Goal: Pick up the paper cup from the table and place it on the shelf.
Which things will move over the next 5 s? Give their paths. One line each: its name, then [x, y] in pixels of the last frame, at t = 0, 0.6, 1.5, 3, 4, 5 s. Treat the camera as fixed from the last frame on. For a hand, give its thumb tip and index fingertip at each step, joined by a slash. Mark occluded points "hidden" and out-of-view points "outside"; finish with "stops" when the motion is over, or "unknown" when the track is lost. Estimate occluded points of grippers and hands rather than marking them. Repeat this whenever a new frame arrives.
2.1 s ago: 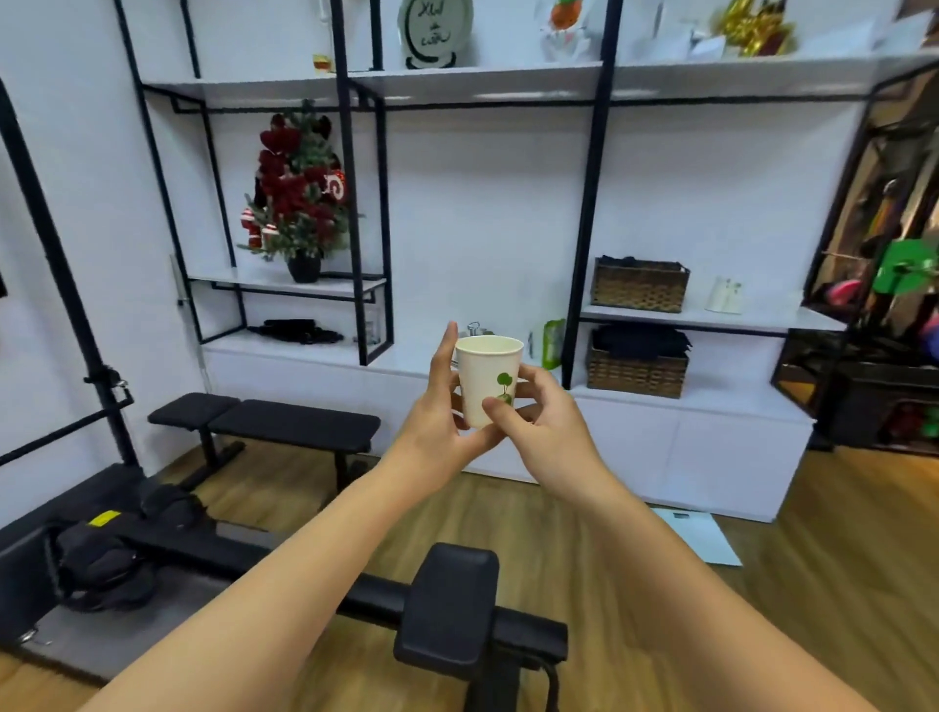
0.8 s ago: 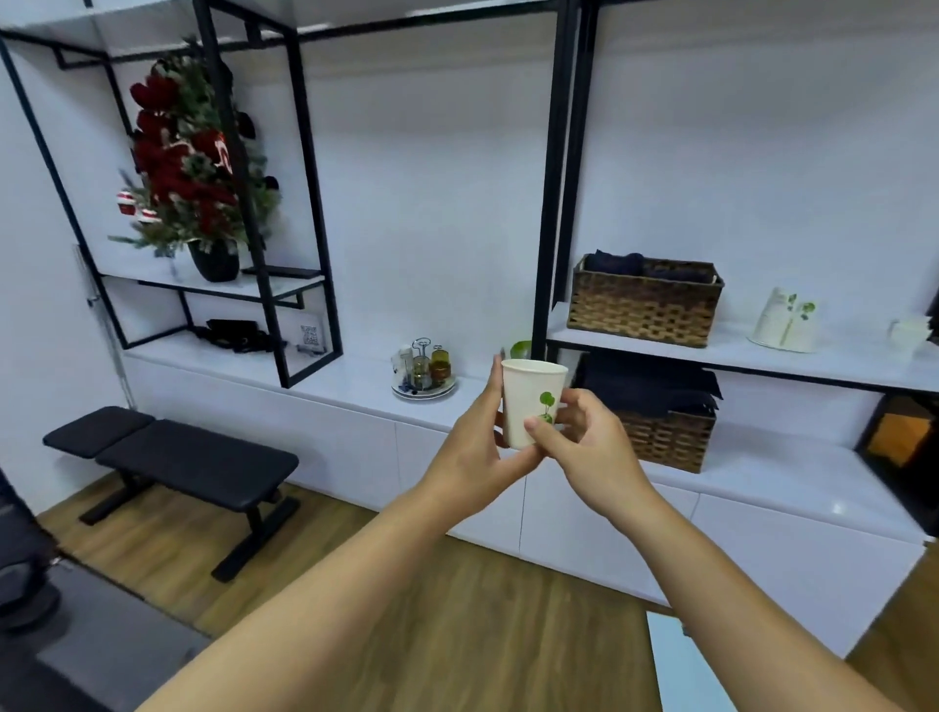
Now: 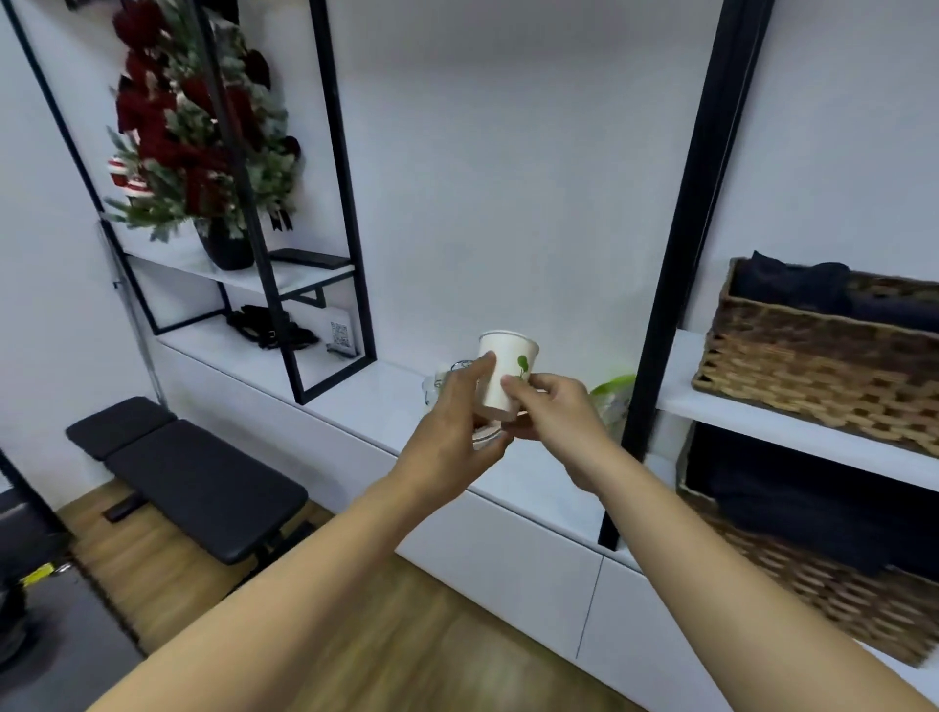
white paper cup with green tree print: [505, 373] [496, 289] [482, 340] [484, 364] [484, 364] hidden
left hand: [503, 435]/[487, 359] [504, 311]/[490, 275] [488, 344]/[487, 333] [494, 326]/[493, 337] [467, 199]/[460, 179] [222, 363]/[186, 352]
right hand: [506, 381]/[501, 393] [503, 274]/[507, 295] [489, 336]/[490, 338] [495, 334]/[496, 337] [475, 208]/[485, 192] [258, 362]/[230, 333]

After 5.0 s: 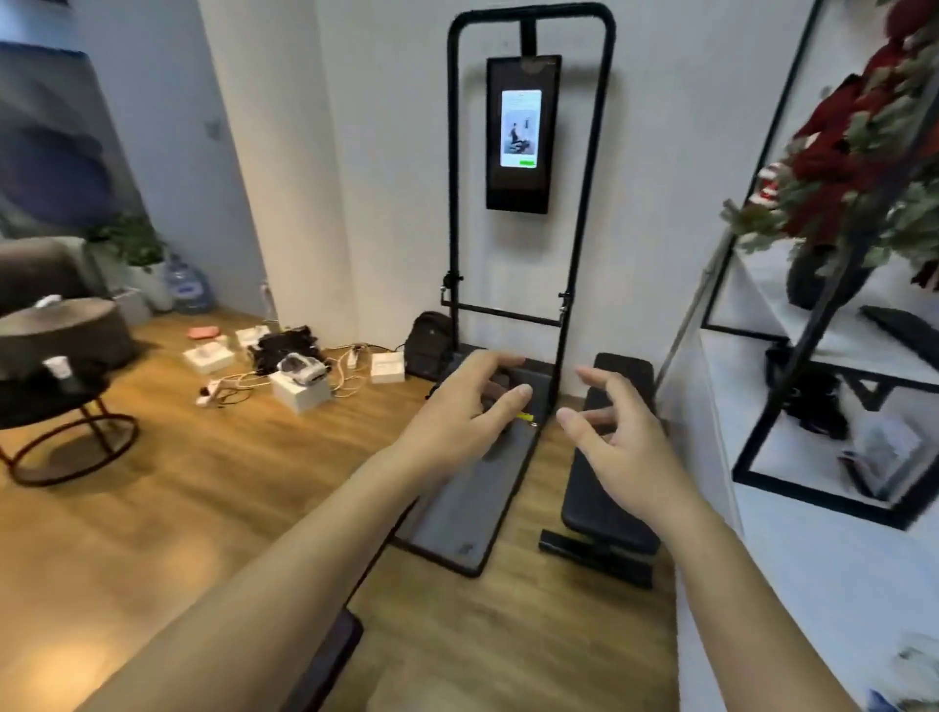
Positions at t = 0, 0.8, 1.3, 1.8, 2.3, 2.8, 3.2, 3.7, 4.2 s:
left hand: [528, 386]/[525, 358] outside outside outside outside outside outside [26, 342]/[21, 338] [55, 368]/[51, 361]
right hand: [561, 409]/[570, 367] outside outside outside outside outside outside/[1, 293] [28, 333]/[41, 327] [53, 366]/[74, 355]

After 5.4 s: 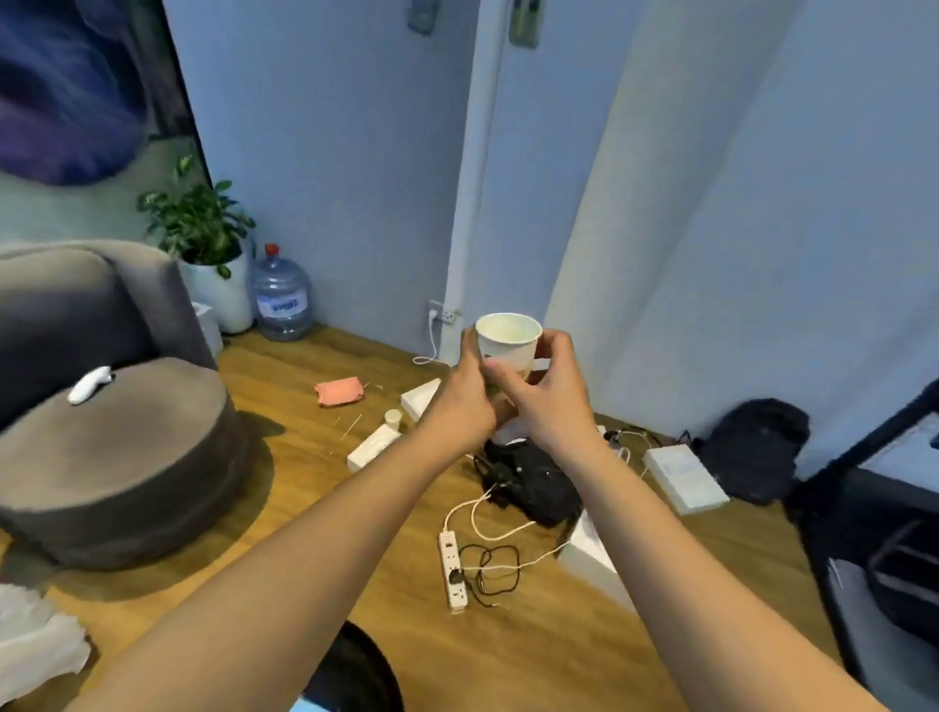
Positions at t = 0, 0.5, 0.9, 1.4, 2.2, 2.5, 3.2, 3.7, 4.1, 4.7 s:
white paper cup with green print: [508, 346] outside hidden hidden hidden hidden hidden hidden hidden hidden
left hand: [524, 394]/[490, 328] outside unknown
right hand: [485, 360]/[523, 337] outside unknown

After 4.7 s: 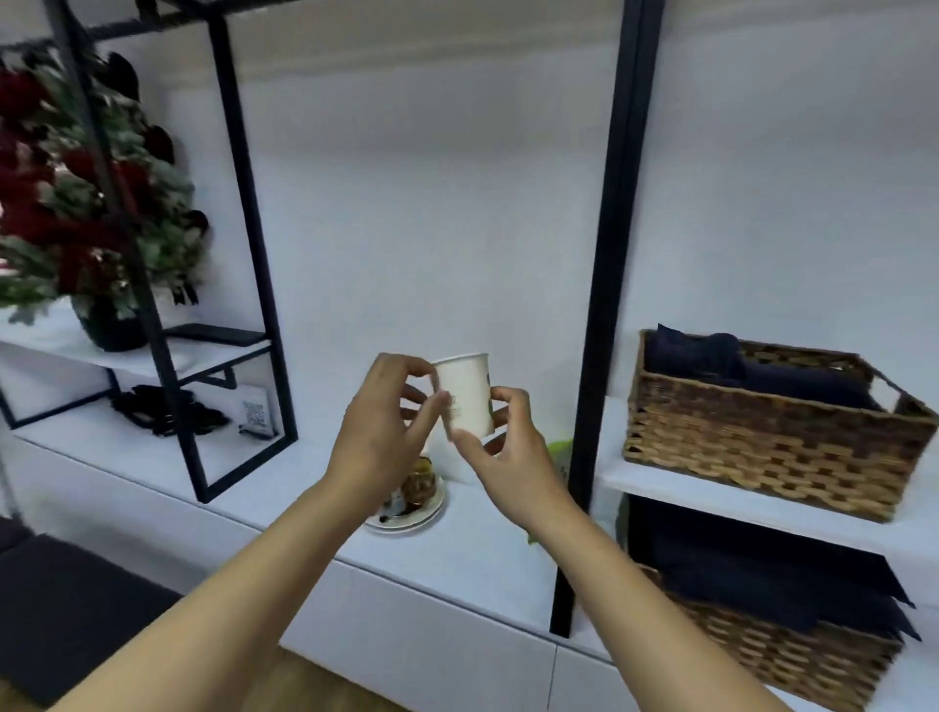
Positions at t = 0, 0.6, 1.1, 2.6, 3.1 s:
white paper cup with green print: [464, 395] [391, 333] [398, 322] [396, 438] [399, 445]
left hand: [444, 391]/[434, 375] [380, 351]/[374, 330] [396, 334]/[393, 315] [391, 434]/[401, 434] [399, 440]/[403, 440]
right hand: [455, 426]/[485, 396] [398, 344]/[402, 325] [393, 321]/[398, 306] [392, 437]/[402, 430] [396, 445]/[406, 437]

